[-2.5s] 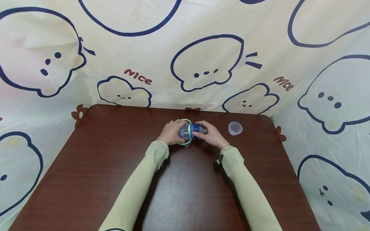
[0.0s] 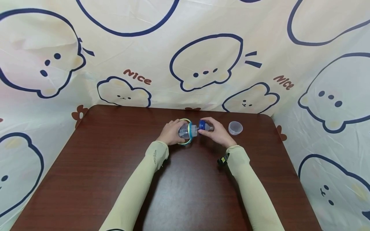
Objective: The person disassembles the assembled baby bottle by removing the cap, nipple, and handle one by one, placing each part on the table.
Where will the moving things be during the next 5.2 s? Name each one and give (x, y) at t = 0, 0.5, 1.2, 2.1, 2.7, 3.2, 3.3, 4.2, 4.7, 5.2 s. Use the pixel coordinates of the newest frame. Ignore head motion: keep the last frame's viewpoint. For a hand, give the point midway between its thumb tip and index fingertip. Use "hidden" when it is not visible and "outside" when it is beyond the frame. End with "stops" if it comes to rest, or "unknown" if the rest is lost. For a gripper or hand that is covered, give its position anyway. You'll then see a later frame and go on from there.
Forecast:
nipple with blue collar and straw: (202, 126) (204, 124) (206, 123) (208, 120) (209, 118) (212, 115) (212, 115) (214, 113) stops
right hand: (196, 125) (198, 124) (199, 122) (202, 119) (203, 117) (206, 114) (206, 114) (209, 112) stops

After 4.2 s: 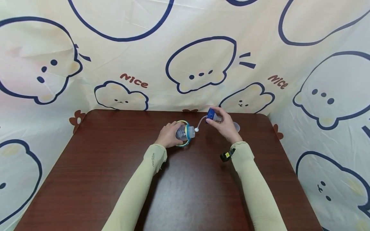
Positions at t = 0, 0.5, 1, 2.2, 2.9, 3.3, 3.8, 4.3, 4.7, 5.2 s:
nipple with blue collar and straw: (211, 114) (211, 114) (211, 113) (212, 115) (212, 117) (211, 118) (211, 119) (211, 120) stops
right hand: (206, 113) (206, 113) (205, 112) (207, 113) (207, 116) (206, 117) (205, 118) (205, 119) (205, 120) (204, 122)

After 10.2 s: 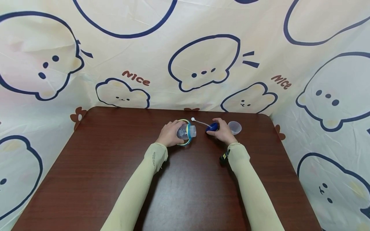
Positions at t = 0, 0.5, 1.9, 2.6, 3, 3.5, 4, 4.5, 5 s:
right hand: (207, 126) (206, 126) (194, 121) (185, 127) stops

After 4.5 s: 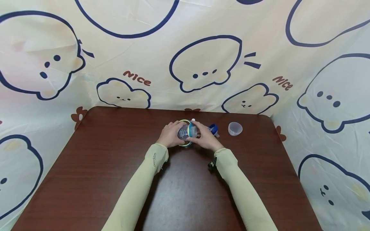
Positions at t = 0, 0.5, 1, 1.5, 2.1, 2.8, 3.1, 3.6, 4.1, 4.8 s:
teal and yellow bottle handle: (190, 131) (192, 131) (195, 130) (200, 129) (208, 127) (220, 124) (226, 123) (235, 123) (244, 125) (251, 127)
right hand: (186, 129) (187, 129) (189, 129) (194, 128) (202, 125) (214, 123) (221, 122) (230, 123) (239, 124) (245, 124)

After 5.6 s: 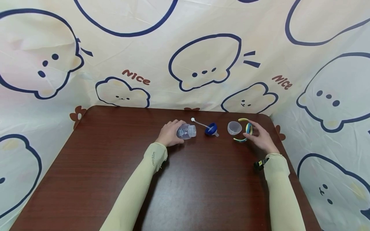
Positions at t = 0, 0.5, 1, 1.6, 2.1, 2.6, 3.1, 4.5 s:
right hand: (243, 126) (242, 126) (242, 127) (243, 128) (243, 128) (243, 128) (243, 128) (189, 126)

